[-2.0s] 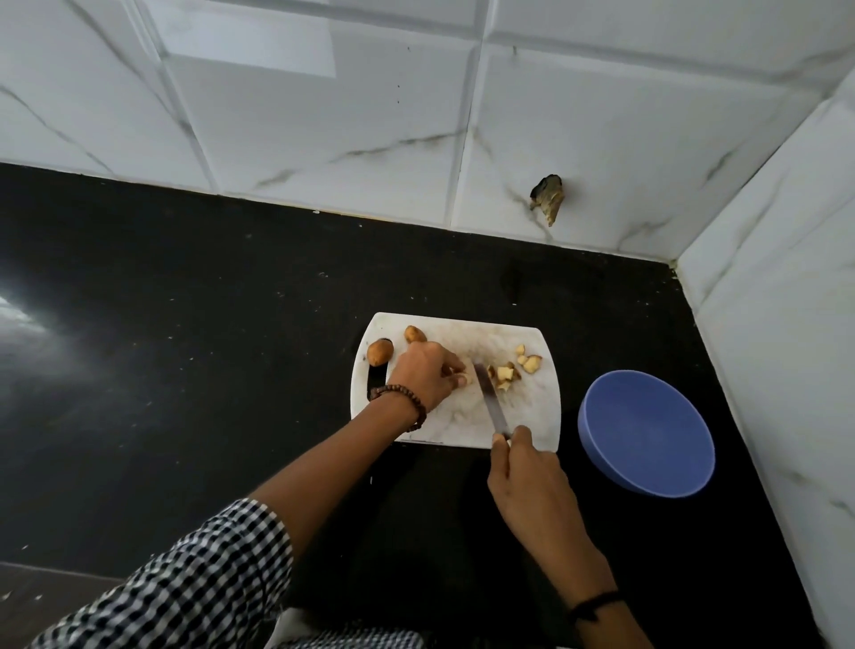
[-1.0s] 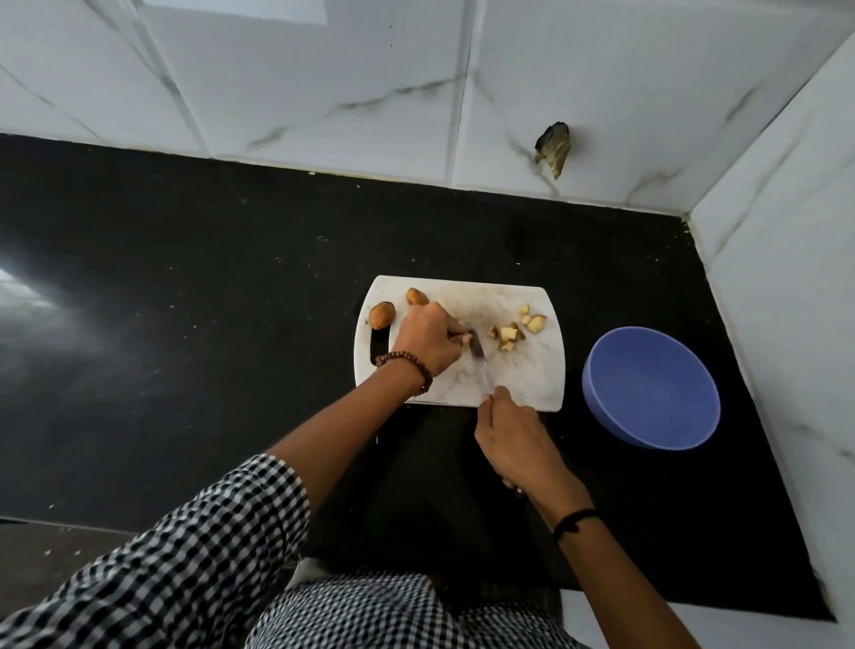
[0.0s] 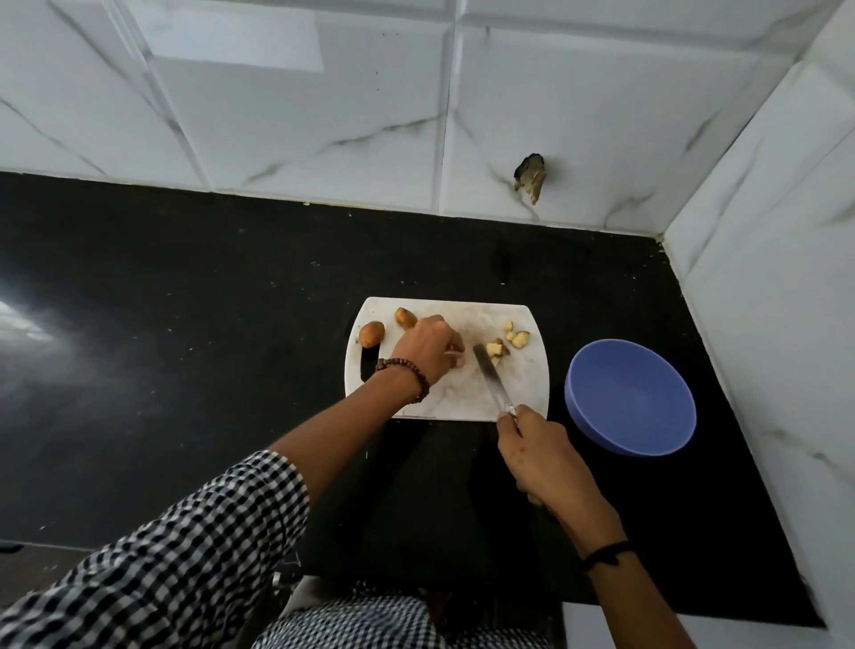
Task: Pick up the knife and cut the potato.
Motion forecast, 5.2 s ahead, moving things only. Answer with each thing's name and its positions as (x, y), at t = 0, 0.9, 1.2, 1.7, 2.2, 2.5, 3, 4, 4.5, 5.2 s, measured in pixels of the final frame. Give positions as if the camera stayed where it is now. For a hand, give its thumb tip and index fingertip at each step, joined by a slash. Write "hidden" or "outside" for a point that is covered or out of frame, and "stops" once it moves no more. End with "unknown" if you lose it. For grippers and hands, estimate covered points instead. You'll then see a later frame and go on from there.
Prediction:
kitchen knife with black handle: (501, 395) (492, 375) (485, 368) (476, 368) (474, 363) (474, 358) (473, 363) (476, 396) (485, 389) (478, 373)
left hand: (459, 356)/(461, 344) (468, 361)/(464, 329) (459, 350)/(457, 343) (458, 349)/(457, 343) (457, 346)/(457, 343) (456, 346)/(458, 343) (457, 348)/(454, 346) (454, 355)/(452, 341) (438, 354)/(441, 345) (443, 370)/(440, 335)
right hand: (500, 411)/(498, 430) (489, 387)/(484, 408) (486, 380)/(476, 407) (478, 380)/(465, 407) (475, 373)/(466, 398) (476, 367)/(469, 393) (474, 372)/(465, 400) (472, 421)/(478, 431) (489, 398)/(487, 425) (481, 382)/(483, 406)

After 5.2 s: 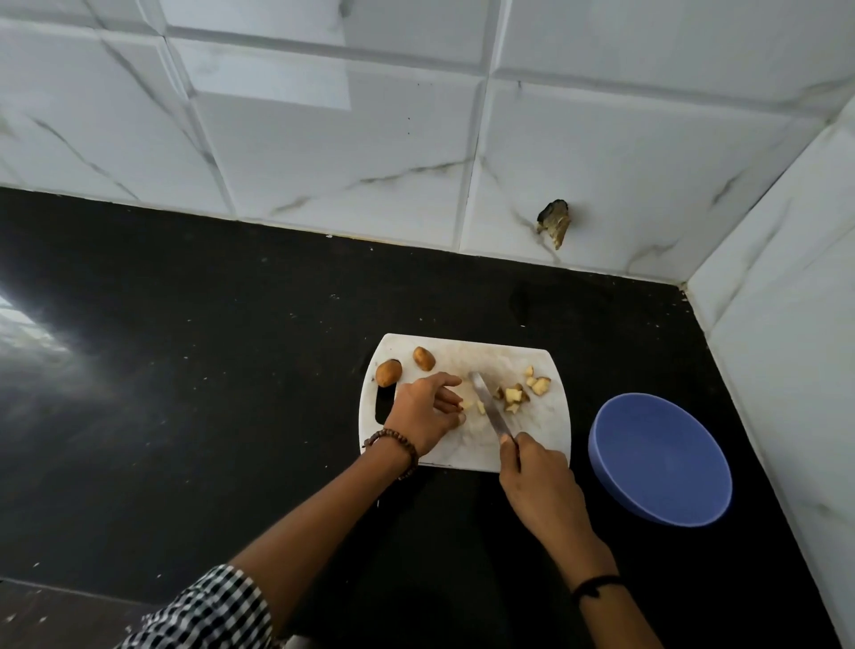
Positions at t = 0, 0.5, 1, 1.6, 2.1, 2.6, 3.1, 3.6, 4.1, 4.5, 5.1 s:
kitchen knife with black handle: (498, 422) (490, 408) (524, 406) (517, 404) (503, 394) (490, 402) (479, 408) (475, 414) (467, 407) (460, 399) (463, 415)
small oval brown potato: (423, 359) (423, 359) (424, 359) (428, 361) (456, 393) stops
left hand: (461, 415)/(459, 378) (460, 398)/(456, 366) (428, 383)/(435, 361) (434, 357)/(423, 343) (466, 398)/(459, 376) (463, 398)/(455, 381) (451, 401)/(459, 384) (455, 396)/(457, 386) (450, 393)/(459, 383) (444, 395)/(452, 387) (441, 398)/(452, 391)
right hand: (501, 432)/(502, 457) (491, 419)/(493, 429) (525, 419)/(523, 433) (517, 418)/(519, 422) (503, 410)/(500, 421) (480, 414)/(480, 418) (476, 418)/(475, 438) (471, 425)/(474, 442) (459, 420)/(471, 429) (457, 417)/(467, 421) (459, 440)/(470, 441)

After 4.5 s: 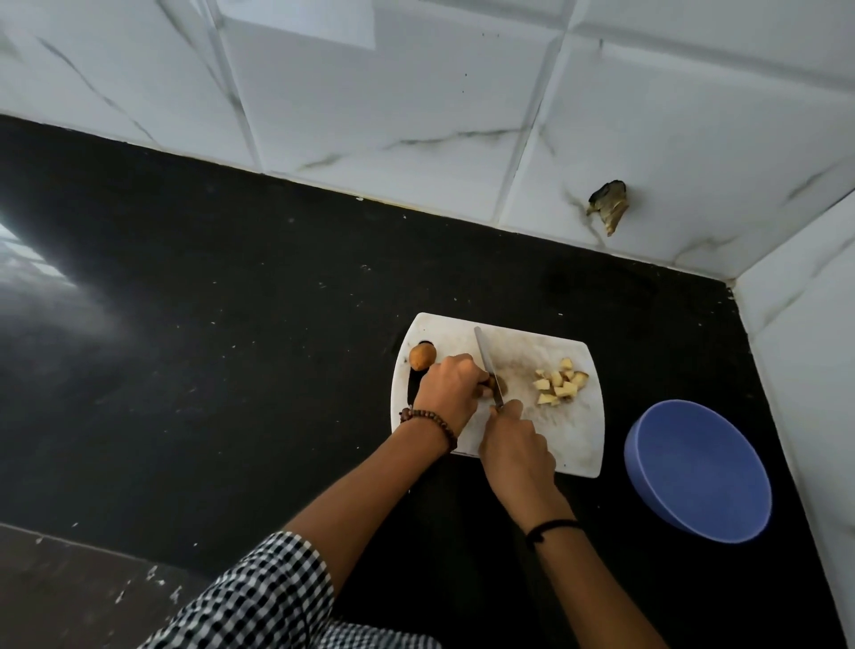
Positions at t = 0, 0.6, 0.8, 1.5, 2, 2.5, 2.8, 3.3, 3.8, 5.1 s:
kitchen knife with black handle: (496, 391) (500, 409) (504, 422) (515, 448) (539, 420) (517, 348) (504, 321) (549, 378) (527, 407) (522, 397)
small oval brown potato: (493, 384) (494, 385) (495, 383) (494, 387) (494, 386) (487, 380) (480, 372) (501, 399) (513, 399) (510, 396)
brown-skinned potato half: hidden hidden hidden hidden hidden (498, 380) (483, 353) stops
left hand: (479, 384)/(486, 376) (475, 386)/(486, 380) (476, 384)/(484, 379) (478, 384)/(484, 379) (479, 384)/(486, 371) (483, 388)/(482, 382) (472, 376)/(476, 362) (506, 400)/(505, 387) (515, 400)/(516, 394) (508, 392)/(515, 390)
right hand: (493, 409)/(501, 413) (494, 434)/(505, 435) (498, 454)/(508, 449) (511, 472)/(523, 482) (520, 445)/(533, 459) (494, 390)/(518, 369) (485, 363)/(506, 340) (529, 410)/(536, 400) (521, 419)/(509, 443) (520, 410)/(517, 435)

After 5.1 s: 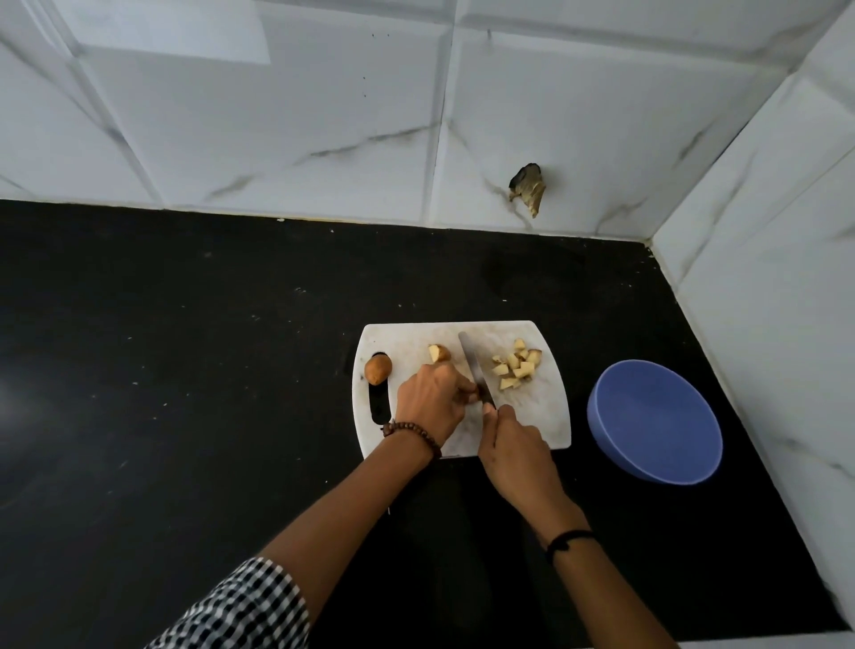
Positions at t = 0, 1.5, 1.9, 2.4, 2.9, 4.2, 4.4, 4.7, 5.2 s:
kitchen knife with black handle: (484, 391) (517, 428) (497, 409) (491, 402) (484, 401) (508, 452) (521, 473) (536, 444) (527, 380)
right hand: (484, 404)/(486, 429) (523, 438)/(517, 478) (504, 422)/(496, 457) (493, 414)/(485, 448) (487, 417)/(485, 444) (516, 472)/(518, 504) (528, 483)/(529, 516) (533, 461)/(532, 503) (508, 405)/(516, 416)

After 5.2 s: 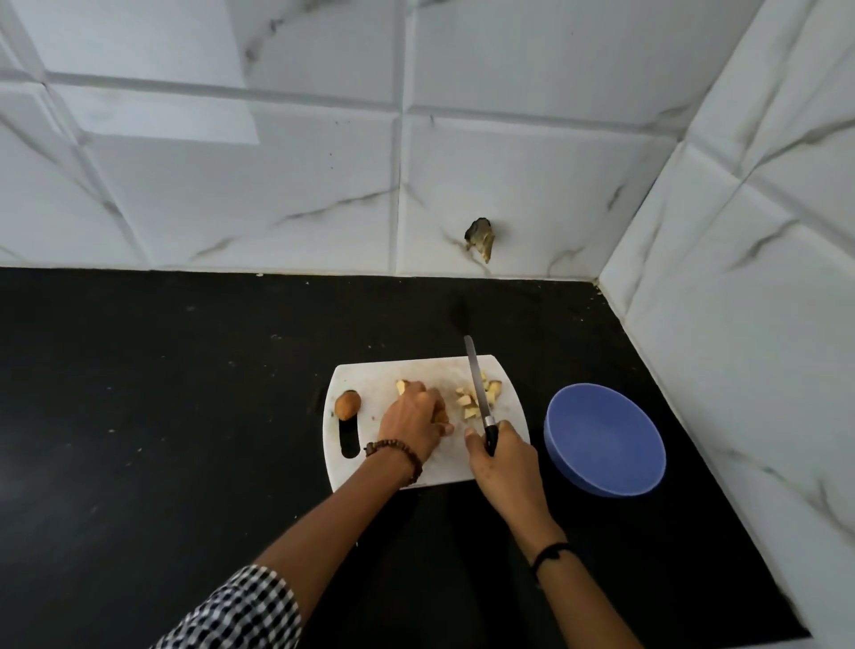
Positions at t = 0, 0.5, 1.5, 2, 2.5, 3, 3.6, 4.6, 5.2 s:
kitchen knife with black handle: (484, 404) (508, 386) (447, 375) (444, 420) (439, 427) (430, 432) (434, 442) (426, 427) (445, 487)
small oval brown potato: (444, 423) (478, 404) (474, 417) (472, 424) stops
brown-skinned potato half: (403, 387) (403, 387) (405, 387) (417, 421) stops
left hand: (449, 421)/(442, 412) (483, 406)/(483, 392) (407, 383)/(411, 374) (426, 427)/(424, 413) (408, 431)/(408, 415) (414, 427)/(418, 415) (409, 427)/(420, 415) (408, 432)/(417, 424) (415, 430)/(413, 417)
right hand: (467, 428)/(476, 439) (489, 411)/(498, 409) (436, 395)/(443, 396) (431, 440)/(433, 448) (429, 436)/(431, 463) (428, 440)/(424, 469) (432, 451)/(429, 482) (420, 439)/(430, 457) (442, 501)/(450, 521)

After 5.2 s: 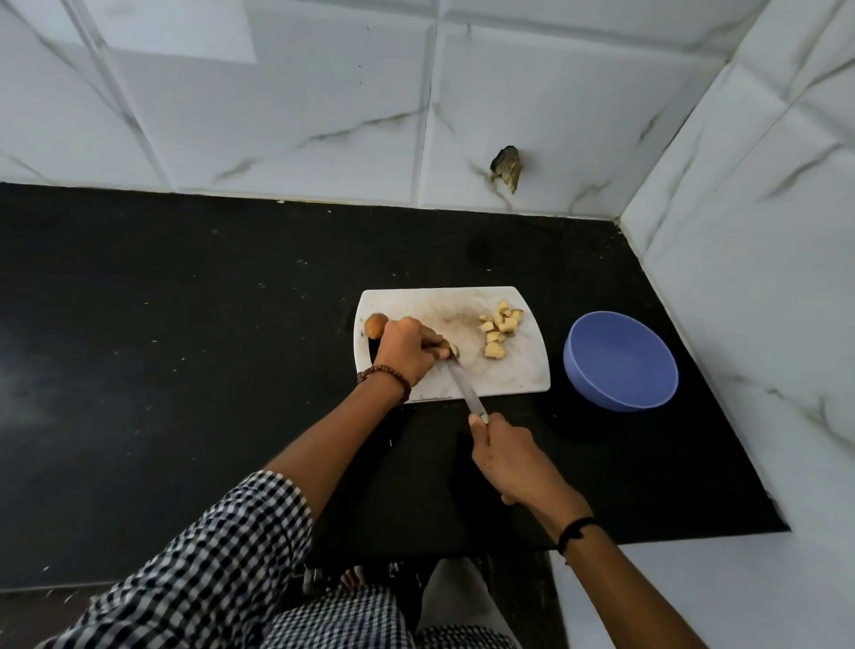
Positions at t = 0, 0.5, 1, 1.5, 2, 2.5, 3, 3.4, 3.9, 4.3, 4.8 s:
kitchen knife with black handle: (473, 400) (504, 379) (484, 345) (449, 325) (482, 321) (475, 348) (471, 351) (466, 352) (468, 361) (482, 392) (508, 403)
left hand: (442, 351)/(440, 340) (452, 352)/(450, 336) (432, 350)/(432, 322) (423, 335)/(425, 320) (448, 353)/(452, 336) (458, 343)/(460, 334) (453, 347)/(456, 340) (454, 346)/(454, 340) (453, 347)/(453, 342) (453, 347)/(455, 341) (457, 348)/(461, 337)
right hand: (472, 410)/(476, 431) (507, 395)/(509, 422) (472, 366)/(480, 372) (441, 352)/(452, 350) (473, 347)/(470, 347) (476, 357)/(468, 386) (471, 361)/(467, 392) (466, 363)/(464, 390) (463, 371)/(468, 395) (481, 406)/(483, 431) (513, 415)/(513, 451)

